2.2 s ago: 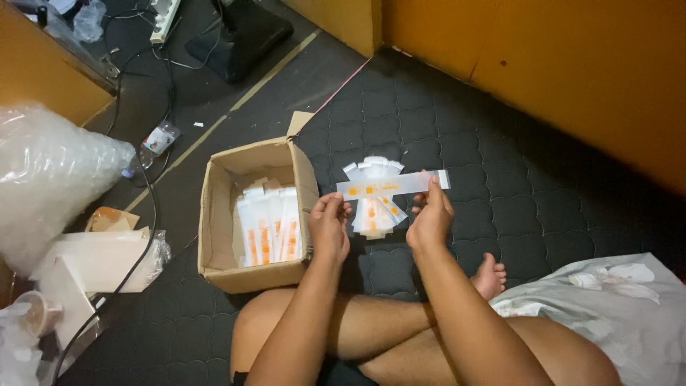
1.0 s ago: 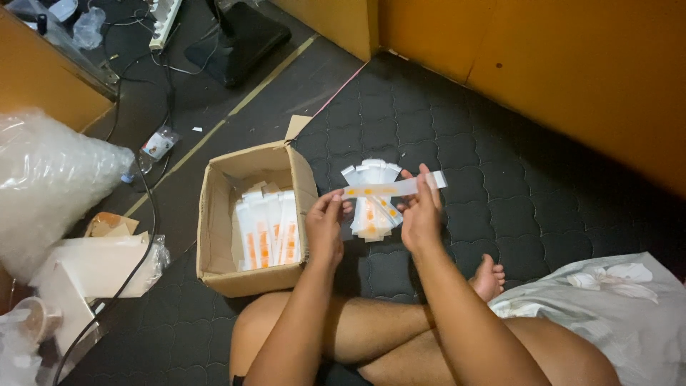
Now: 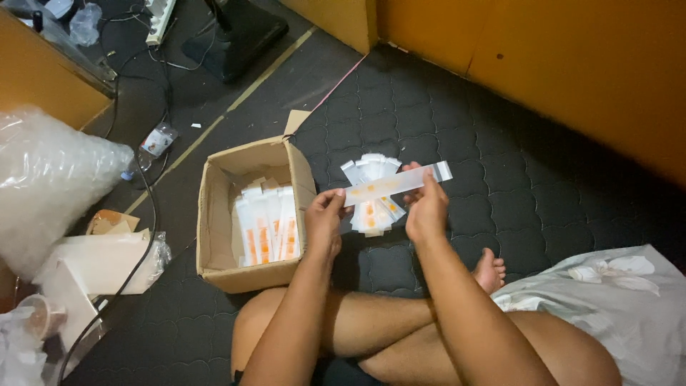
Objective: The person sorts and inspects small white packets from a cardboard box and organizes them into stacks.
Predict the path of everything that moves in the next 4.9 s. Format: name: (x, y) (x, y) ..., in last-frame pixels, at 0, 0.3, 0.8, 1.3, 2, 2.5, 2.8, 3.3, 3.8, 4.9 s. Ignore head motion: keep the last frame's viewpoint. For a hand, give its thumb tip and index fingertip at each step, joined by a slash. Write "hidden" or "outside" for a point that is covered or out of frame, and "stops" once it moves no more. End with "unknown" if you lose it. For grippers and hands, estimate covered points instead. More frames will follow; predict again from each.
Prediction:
translucent white packet with orange print: (396, 184) (394, 184) (394, 184) (393, 184) (388, 229) (375, 200) (371, 197) (372, 197) (369, 198) (384, 194)
left hand: (340, 190)/(342, 191) (338, 190)/(341, 190) (339, 190)/(341, 190) (338, 190)/(339, 190) (367, 181)/(374, 170) (368, 169)/(367, 167) (356, 151)/(355, 149) (358, 151)/(357, 148) (360, 149)/(358, 149) (339, 206)/(340, 212)
right hand: (429, 168)/(416, 163) (439, 169)/(428, 161) (439, 170)/(427, 163) (437, 169)/(426, 162) (372, 188)/(372, 193) (376, 191)/(380, 196) (378, 225)/(381, 222) (379, 233)/(380, 228) (370, 235)/(374, 229) (393, 189)/(392, 201)

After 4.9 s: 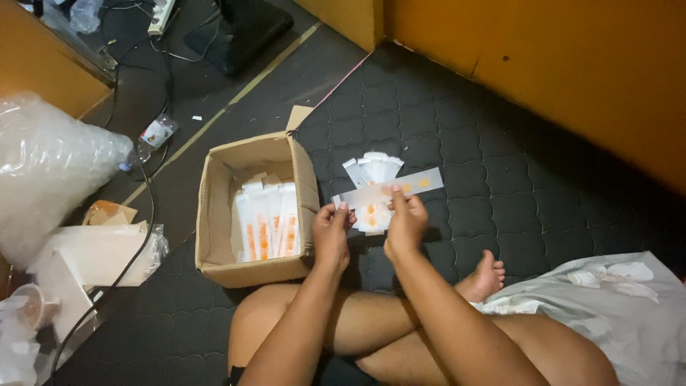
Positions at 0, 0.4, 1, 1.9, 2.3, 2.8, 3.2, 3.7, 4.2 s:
translucent white packet with orange print: (388, 191) (385, 190) (384, 191) (377, 190) (378, 196) stops
left hand: (342, 202)/(343, 207) (342, 201)/(342, 204) (341, 202)/(340, 201) (344, 191)/(345, 191) (331, 192)/(336, 193) stops
right hand: (397, 186)/(396, 198) (436, 176)/(428, 184) (436, 178)/(427, 182) (427, 179)/(426, 186) (422, 181)/(426, 198) (423, 184)/(427, 198) (424, 183)/(426, 198) (424, 183)/(428, 199) (423, 193)/(421, 201)

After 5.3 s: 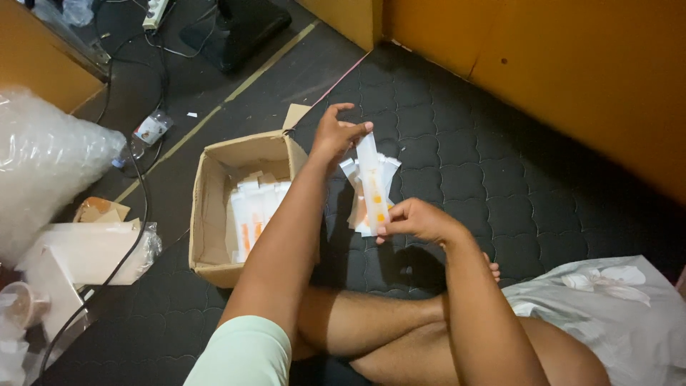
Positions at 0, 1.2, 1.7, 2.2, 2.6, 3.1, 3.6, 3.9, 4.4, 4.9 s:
translucent white packet with orange print: hidden hidden hidden hidden hidden hidden (261, 213) (256, 218) (290, 176) (375, 194)
left hand: (370, 128)/(350, 109) (359, 178)/(347, 177) (363, 221)/(359, 217) (362, 220)/(358, 218) (361, 216)/(359, 219) (246, 190)/(247, 192) (259, 214)/(255, 215) (244, 196)/(247, 202) (272, 163)/(280, 167) (347, 192)/(344, 194)
right hand: (379, 234)/(378, 235) (374, 190)/(373, 191) (381, 215)/(381, 197) (393, 206)/(389, 190) (384, 204)/(383, 194) (292, 204)/(288, 202) (275, 234)/(281, 229) (272, 227)/(280, 219) (283, 183)/(279, 186) (373, 195)/(375, 195)

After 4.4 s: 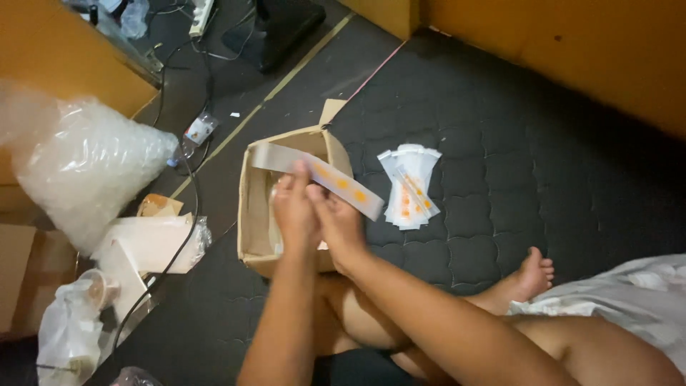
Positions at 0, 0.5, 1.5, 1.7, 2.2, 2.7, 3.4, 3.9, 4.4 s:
translucent white packet with orange print: (319, 175) (406, 190) (393, 179) (393, 178) (393, 178) (392, 179) (395, 183) (396, 197) (390, 166)
left hand: (301, 163)/(309, 166) (377, 189)/(374, 192) (358, 178)/(358, 182) (359, 179)/(359, 183) (359, 180)/(360, 182) (358, 179)/(359, 182) (390, 178)/(382, 178) (395, 155)/(391, 162) (386, 118)/(383, 125)
right hand: (312, 182)/(309, 185) (404, 192)/(407, 191) (448, 169)/(437, 169) (449, 168)/(438, 168) (449, 168)/(438, 167) (449, 168)/(437, 169) (413, 177)/(419, 165) (400, 196)/(400, 197) (401, 219)/(400, 215)

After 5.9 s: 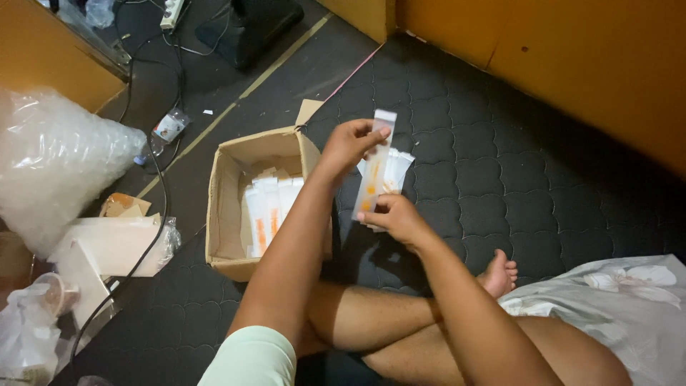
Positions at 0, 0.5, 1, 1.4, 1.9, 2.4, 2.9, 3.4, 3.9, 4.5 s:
translucent white packet with orange print: (374, 166) (402, 190) (396, 183) (395, 183) (394, 184) (394, 184) (392, 200) (386, 185) (390, 181) (390, 181)
left hand: (388, 133)/(382, 129) (355, 196)/(359, 198) (337, 194)/(342, 196) (336, 193)/(341, 195) (334, 194)/(337, 196) (337, 194)/(335, 187) (343, 188)/(344, 186) (336, 189)/(341, 188) stops
right hand: (359, 219)/(366, 214) (369, 190)/(375, 204) (420, 167)/(409, 169) (429, 170)/(420, 165) (428, 170)/(419, 166) (428, 168)/(421, 162) (410, 177)/(405, 172) (396, 178)/(386, 174) (440, 167)/(428, 160) (439, 170)/(427, 161)

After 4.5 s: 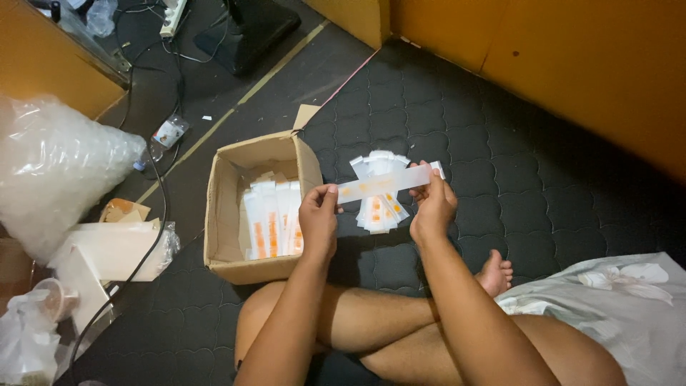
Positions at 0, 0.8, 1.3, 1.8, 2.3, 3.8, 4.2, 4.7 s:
translucent white packet with orange print: (389, 182) (389, 182) (380, 215) (378, 199) (376, 190) (376, 193) (376, 195) (395, 185)
left hand: (333, 189)/(338, 188) (333, 189)/(337, 189) (373, 187)/(376, 171) (374, 166)/(373, 169) (361, 141)/(361, 142) (363, 144)/(364, 144) (364, 143)/(366, 144) (361, 206)/(358, 207)
right hand: (437, 171)/(425, 163) (437, 171)/(426, 162) (372, 199)/(370, 201) (381, 196)/(383, 200) (381, 227)/(386, 226) (380, 232)/(387, 230) (377, 233)/(383, 230) (370, 197)/(373, 201)

